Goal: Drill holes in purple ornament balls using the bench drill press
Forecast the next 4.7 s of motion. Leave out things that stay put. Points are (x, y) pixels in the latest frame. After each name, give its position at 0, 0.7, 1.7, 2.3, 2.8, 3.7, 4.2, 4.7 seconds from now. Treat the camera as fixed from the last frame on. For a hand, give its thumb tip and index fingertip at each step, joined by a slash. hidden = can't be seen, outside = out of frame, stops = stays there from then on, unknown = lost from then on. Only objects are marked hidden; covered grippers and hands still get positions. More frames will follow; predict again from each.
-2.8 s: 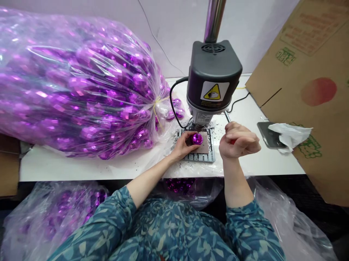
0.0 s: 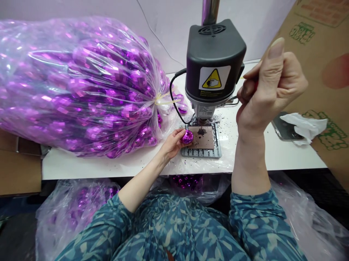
drill press feed lever with red grip: (244, 93) (244, 94) (239, 110) (236, 111) (235, 112) (244, 88) stops
purple ornament ball: (188, 137) (195, 131) (200, 134) (201, 134) (201, 134) (187, 185) hidden hidden
left hand: (186, 127)/(186, 131) (196, 132)/(192, 125) (205, 140)/(198, 129) (205, 140)/(199, 129) (205, 140)/(199, 129) (186, 196)/(199, 195) unknown
right hand: (285, 42)/(246, 80) (297, 47)/(246, 83) (287, 79)/(241, 108) (262, 112)/(237, 120) (249, 126)/(234, 126) (288, 24)/(247, 71) (279, 27)/(245, 72) (282, 28)/(245, 72)

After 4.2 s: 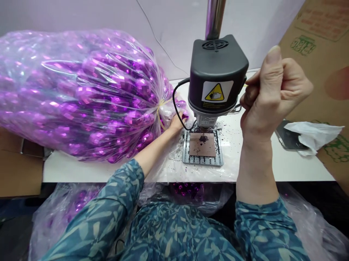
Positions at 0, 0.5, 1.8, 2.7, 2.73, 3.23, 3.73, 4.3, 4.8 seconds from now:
drill press feed lever with red grip: (246, 99) (248, 99) (246, 104) (241, 120) (242, 120) (237, 122) (241, 122) (245, 104) (247, 105)
purple ornament ball: hidden hidden (202, 142) (203, 141) (203, 142) (203, 142) (203, 143) (189, 205) hidden
right hand: (279, 49)/(247, 85) (283, 51)/(247, 85) (283, 55)/(250, 86) (281, 103)/(241, 125) (280, 106)/(241, 126) (262, 133)/(241, 134) (271, 119)/(242, 127) (283, 57)/(251, 93) (280, 59)/(248, 94)

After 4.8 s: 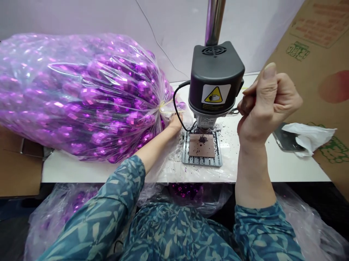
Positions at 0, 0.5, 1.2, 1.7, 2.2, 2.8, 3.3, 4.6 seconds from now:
drill press feed lever with red grip: (244, 107) (244, 107) (243, 108) (244, 109) (243, 110) (243, 110) (241, 119) (234, 126)
purple ornament ball: hidden hidden (186, 141) (188, 139) (194, 140) (201, 141) stops
right hand: (273, 66)/(245, 97) (276, 67)/(245, 98) (275, 70)/(244, 98) (274, 73)/(246, 99) (277, 75)/(248, 100) (277, 76)/(248, 101) (282, 89)/(241, 114) (257, 130)/(237, 135)

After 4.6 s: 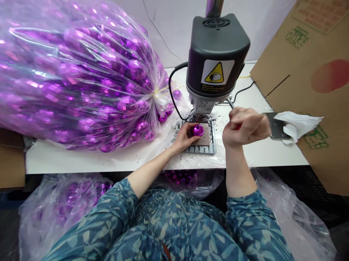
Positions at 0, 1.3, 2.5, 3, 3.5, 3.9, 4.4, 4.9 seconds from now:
drill press feed lever with red grip: (233, 110) (244, 89) (244, 93) (245, 93) (240, 105) (234, 108) (233, 108) (244, 89)
purple ornament ball: hidden (170, 104) (192, 127) (198, 130) (198, 130) (198, 130) (198, 130) (193, 134)
left hand: (201, 137)/(197, 125) (175, 108)/(176, 106) (194, 126)/(188, 122) (201, 136)/(196, 125) (202, 137)/(196, 125) (202, 137)/(196, 125) (202, 137)/(196, 125) (199, 141)/(194, 131)
right hand: (257, 113)/(235, 120) (287, 40)/(248, 78) (289, 51)/(249, 86) (285, 53)/(248, 86) (283, 86)/(238, 109) (261, 112)/(235, 121) (246, 123)/(230, 125) (299, 22)/(250, 75)

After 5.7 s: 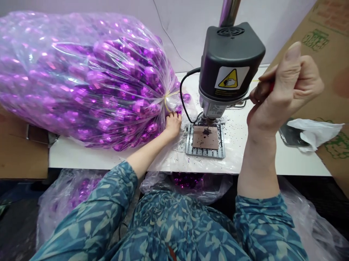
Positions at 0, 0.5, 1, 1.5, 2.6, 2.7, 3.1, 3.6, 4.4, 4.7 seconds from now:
drill press feed lever with red grip: (257, 94) (258, 94) (257, 95) (257, 96) (246, 111) (245, 112) (245, 112) (257, 96) (259, 98) (259, 98)
purple ornament ball: (178, 112) (193, 131) (199, 128) (205, 132) (206, 134) (206, 134) (206, 134) (195, 184) hidden hidden
left hand: (177, 120)/(180, 117) (192, 129)/(188, 127) (200, 127)/(195, 123) (207, 137)/(202, 127) (209, 141)/(204, 129) (209, 141)/(204, 129) (210, 141)/(204, 129) (191, 195)/(202, 192) unknown
right hand: (307, 46)/(261, 81) (303, 51)/(261, 83) (302, 52)/(259, 85) (304, 54)/(261, 86) (277, 117)/(249, 124) (269, 120)/(247, 125) (272, 115)/(246, 126) (295, 57)/(260, 88) (300, 57)/(258, 90) (301, 60)/(261, 91)

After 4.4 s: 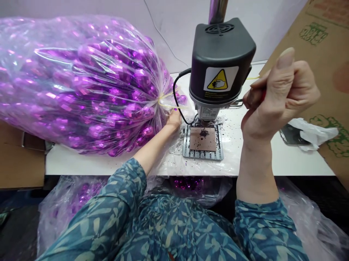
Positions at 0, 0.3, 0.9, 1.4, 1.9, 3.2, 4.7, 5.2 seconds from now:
drill press feed lever with red grip: (251, 99) (251, 99) (251, 101) (251, 102) (250, 103) (238, 115) (252, 92) (251, 93)
purple ornament ball: hidden (177, 132) (192, 131) (200, 134) (203, 135) (204, 136) hidden hidden
right hand: (293, 53)/(251, 90) (294, 57)/(254, 91) (290, 62)/(252, 93) (291, 63)/(253, 94) (290, 65)/(253, 95) (266, 129)/(239, 133) (307, 36)/(253, 80) (294, 42)/(253, 80)

